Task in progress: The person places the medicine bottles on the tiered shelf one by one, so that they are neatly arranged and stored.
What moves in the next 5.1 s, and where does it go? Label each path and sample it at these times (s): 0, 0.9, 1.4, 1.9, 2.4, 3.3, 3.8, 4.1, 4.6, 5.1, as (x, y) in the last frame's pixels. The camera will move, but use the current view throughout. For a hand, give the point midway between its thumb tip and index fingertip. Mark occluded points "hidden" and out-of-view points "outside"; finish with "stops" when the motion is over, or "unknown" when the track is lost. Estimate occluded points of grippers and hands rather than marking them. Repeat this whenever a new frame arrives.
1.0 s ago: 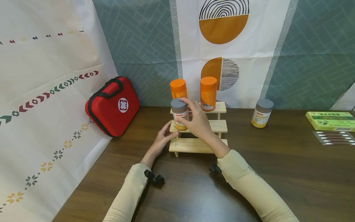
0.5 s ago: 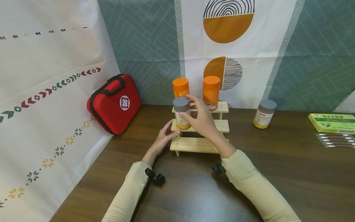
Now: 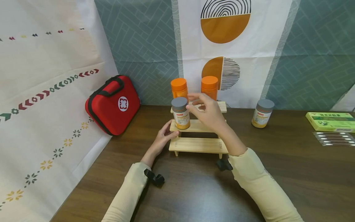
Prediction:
right hand: (186, 100) (203, 89) (251, 80) (268, 87) (272, 93) (261, 102) stops

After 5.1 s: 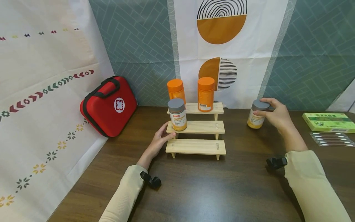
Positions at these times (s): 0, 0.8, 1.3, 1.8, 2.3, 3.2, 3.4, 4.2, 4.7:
gray-capped medicine bottle: (258, 114) (254, 109) (250, 108) (246, 108) (239, 110) (227, 114) (223, 116) (211, 115) (207, 115)
right hand: (256, 104) (252, 99) (248, 98) (244, 97) (237, 100) (225, 104) (221, 105) (208, 106) (204, 106)

